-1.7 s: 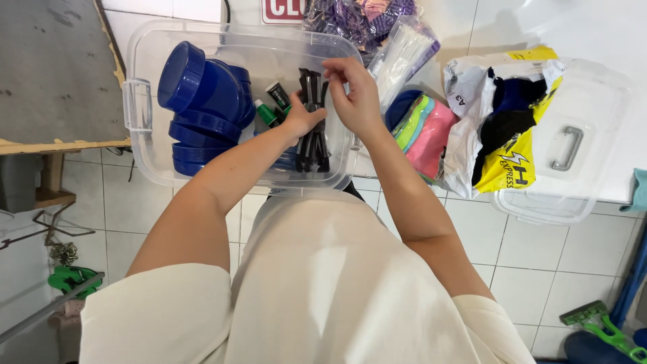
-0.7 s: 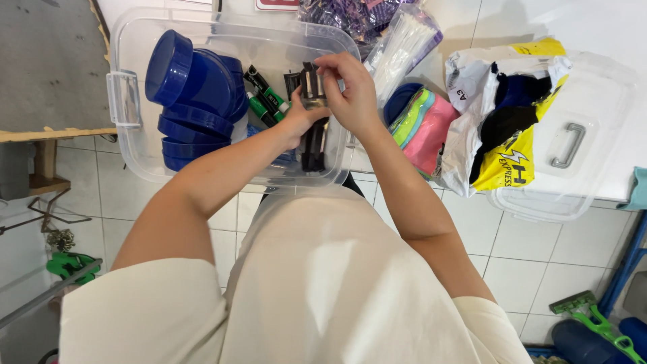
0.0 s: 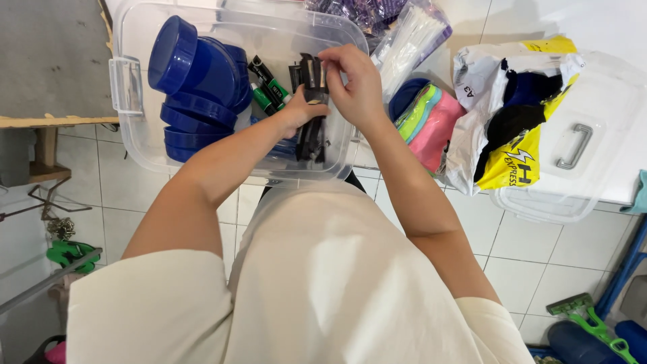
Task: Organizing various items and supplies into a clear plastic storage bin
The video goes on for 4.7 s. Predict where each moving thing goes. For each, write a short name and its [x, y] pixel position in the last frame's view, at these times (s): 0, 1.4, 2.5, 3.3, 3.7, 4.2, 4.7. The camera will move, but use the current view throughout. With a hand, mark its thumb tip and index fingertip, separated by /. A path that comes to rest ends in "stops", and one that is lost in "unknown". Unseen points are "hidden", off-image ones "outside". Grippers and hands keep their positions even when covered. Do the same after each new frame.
bundle of black strips: [312, 109] [353, 80] [294, 138] [320, 114] [320, 117] [318, 113] [322, 111]
green and black tubes: [267, 87] [288, 102] [266, 95] stops
left hand: [330, 110]/[318, 90] [281, 66]/[285, 66] [302, 114]/[305, 84] [331, 98]/[321, 92] [314, 114]/[322, 87] [320, 126]/[315, 102] [316, 148]/[315, 97]
right hand: [334, 66]/[320, 58] [335, 95]/[357, 54] [289, 76]/[282, 53] [331, 80]/[339, 46] [328, 79]/[335, 46] [318, 83]/[324, 51] [354, 64]/[362, 36]

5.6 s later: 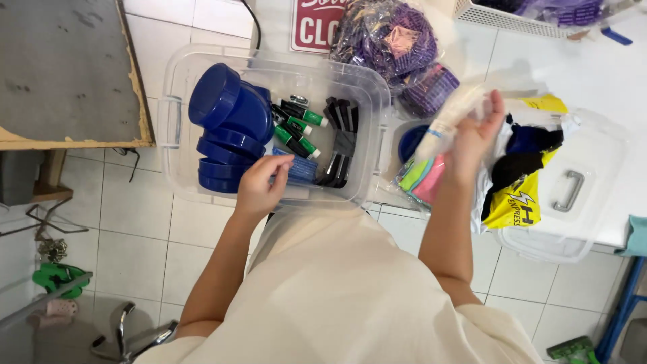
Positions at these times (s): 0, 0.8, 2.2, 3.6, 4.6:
bundle of clear plastic sleeves: [441, 126] [316, 140] [311, 148] [316, 152] [316, 152]
small bag of purple printed seals: [429, 89] [429, 89] [429, 89] [445, 16] [305, 130]
left hand: [289, 164]/[295, 155] [302, 135]/[310, 130] [304, 138]/[308, 137] [333, 97]/[343, 78] [311, 131]/[300, 116]
right hand: [452, 124]/[487, 91] [327, 135]/[326, 101] [318, 181]/[316, 152] [458, 32]/[451, 22] [408, 54]/[427, 23]

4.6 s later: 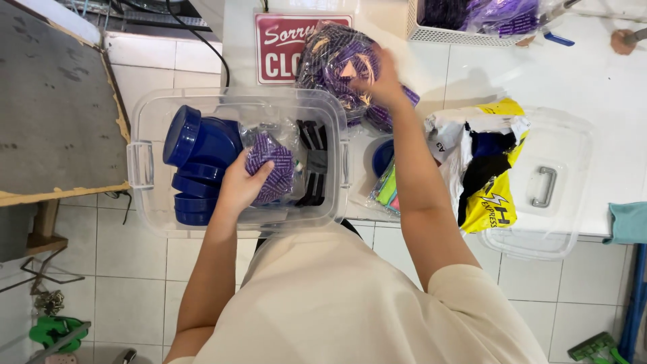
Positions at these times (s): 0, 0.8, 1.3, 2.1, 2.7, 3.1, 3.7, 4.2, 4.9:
small bag of purple printed seals: [269, 162] [268, 145] [269, 176] [197, 167] [309, 184] [315, 177] [315, 171] [313, 172] [323, 195]
large bag of purple printed seals: [349, 67] [397, 81] [276, 164] [202, 155] [313, 181] [318, 173] [317, 168] [314, 170] [325, 193]
bag of dark purple printed seals: [315, 63] [315, 63] [315, 63] [315, 63] [315, 63] [315, 63] [362, 40] [328, 110] [290, 187]
left hand: [271, 163]/[262, 150] [250, 136]/[247, 125] [217, 160]/[253, 140] [191, 161]/[162, 140] [315, 170]/[301, 150] [318, 180]/[303, 155] [328, 199]/[320, 173] [341, 209]/[321, 173] [285, 154]/[288, 141]
right hand: [355, 81]/[371, 52] [448, 87]/[419, 80] [294, 197]/[287, 186] [376, 130]/[373, 123] [367, 164]/[363, 148] [370, 121]/[374, 98] [403, 24]/[398, 30] unknown

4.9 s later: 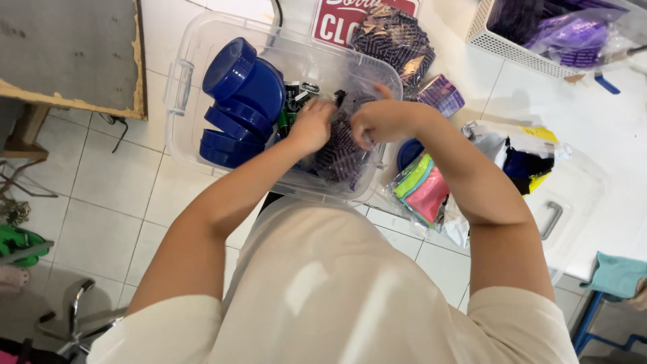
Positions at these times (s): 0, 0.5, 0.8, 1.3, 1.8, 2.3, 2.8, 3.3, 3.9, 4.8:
bag of dark purple printed seals: [344, 147] [345, 147] [355, 137] [355, 135] [352, 166] [362, 153] stops
bag of black printed seals: [391, 42] [391, 42] [391, 42] [403, 44] [407, 65] [345, 150] [338, 150] [349, 147] [351, 138] [338, 138]
wrapped stack of purple seals: [440, 97] [440, 97] [440, 97] [440, 97] [440, 97] [440, 97] [440, 97] [440, 97] [446, 101] [312, 88]
left hand: [331, 117]/[336, 105] [330, 127]/[334, 120] [368, 109]/[356, 110] [387, 148]/[374, 123] [342, 150]/[342, 130] [336, 125]/[332, 107] [331, 106]/[318, 103] [251, 47]/[269, 49] [349, 171]/[340, 126] [360, 184]/[355, 134]
right hand: [372, 127]/[365, 145] [367, 121]/[351, 134] [420, 34]/[424, 14] [414, 57]/[454, 40] [452, 58]/[478, 24] [337, 112]/[325, 78] [349, 164]/[350, 140] [418, 117]/[422, 98] [430, 114]/[457, 87] [316, 108]/[313, 72]

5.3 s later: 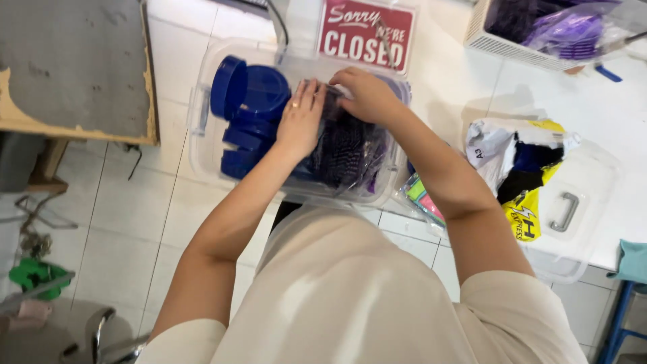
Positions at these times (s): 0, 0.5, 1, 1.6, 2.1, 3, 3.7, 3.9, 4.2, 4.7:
bag of black printed seals: [344, 152] [344, 152] [349, 138] [340, 149] [350, 137] [354, 129] [359, 130] [352, 132] [347, 137] [358, 133]
flat packet of purple seals: [394, 89] [394, 89] [397, 89] [387, 126] [393, 125] [394, 135] [397, 136] [390, 135] [383, 144] [383, 144]
stack of blue lids: [536, 158] [536, 158] [536, 158] [536, 158] [536, 158] hidden [514, 151] [516, 148] [591, 187] [314, 126]
yellow and white courier bag: [518, 176] [518, 176] [518, 176] [518, 176] [518, 176] [520, 172] [509, 175] [507, 174] [482, 189] [482, 189]
left hand: [319, 126]/[322, 91] [341, 132]/[337, 94] [345, 150]/[338, 108] [375, 175]/[372, 134] [355, 120]/[353, 117] [380, 170]/[394, 141] [383, 173]/[399, 142] [382, 172]/[396, 142] [380, 169]/[378, 128] [282, 127]/[276, 116]
right hand: [343, 100]/[334, 78] [389, 98]/[416, 80] [390, 100]/[402, 101] [392, 113]/[377, 123] [352, 176]/[351, 140] [517, 136]/[562, 135] [508, 164]/[524, 148] [519, 167]/[530, 158] [594, 200]/[623, 152] [323, 146]/[331, 98]

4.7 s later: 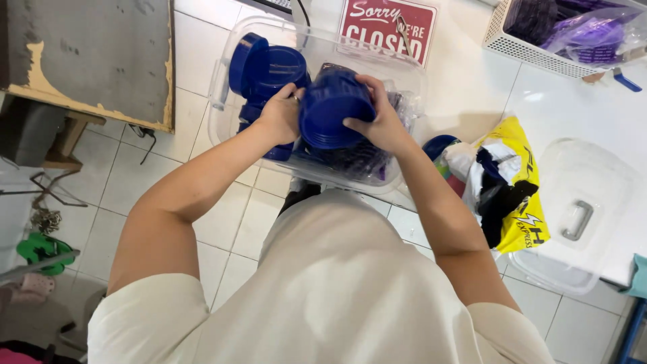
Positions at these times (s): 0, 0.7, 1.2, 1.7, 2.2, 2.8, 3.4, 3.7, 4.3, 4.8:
stack of blue lids: [336, 111] [341, 123] [341, 128] [341, 129] [339, 129] [333, 136] [335, 122] [337, 139] [343, 142] [335, 145]
blue plastic lid: hidden hidden hidden hidden hidden [556, 170] [317, 157] [323, 166] stops
blue plastic lid: [439, 148] [439, 148] [439, 148] [439, 148] [439, 148] [439, 148] [439, 148] [439, 148] [442, 156] [503, 77]
yellow and white courier bag: [497, 187] [497, 187] [500, 181] [514, 170] [493, 169] [495, 171] [554, 184] stops
left hand: [302, 114]/[297, 103] [322, 117]/[343, 90] [311, 131]/[345, 91] [312, 132]/[344, 93] [313, 133]/[342, 95] [313, 121]/[343, 98] [306, 118]/[339, 103] [332, 125]/[339, 115] [339, 131]/[339, 119] [339, 137]/[333, 120]
right hand: [344, 127]/[356, 80] [380, 137]/[388, 105] [506, 180]/[508, 170] [556, 174]/[564, 157] [552, 180]/[562, 160] [552, 177]/[554, 161] [329, 170]/[322, 131] [339, 165]/[336, 133] [464, 148]/[468, 135] [500, 102]/[518, 85]

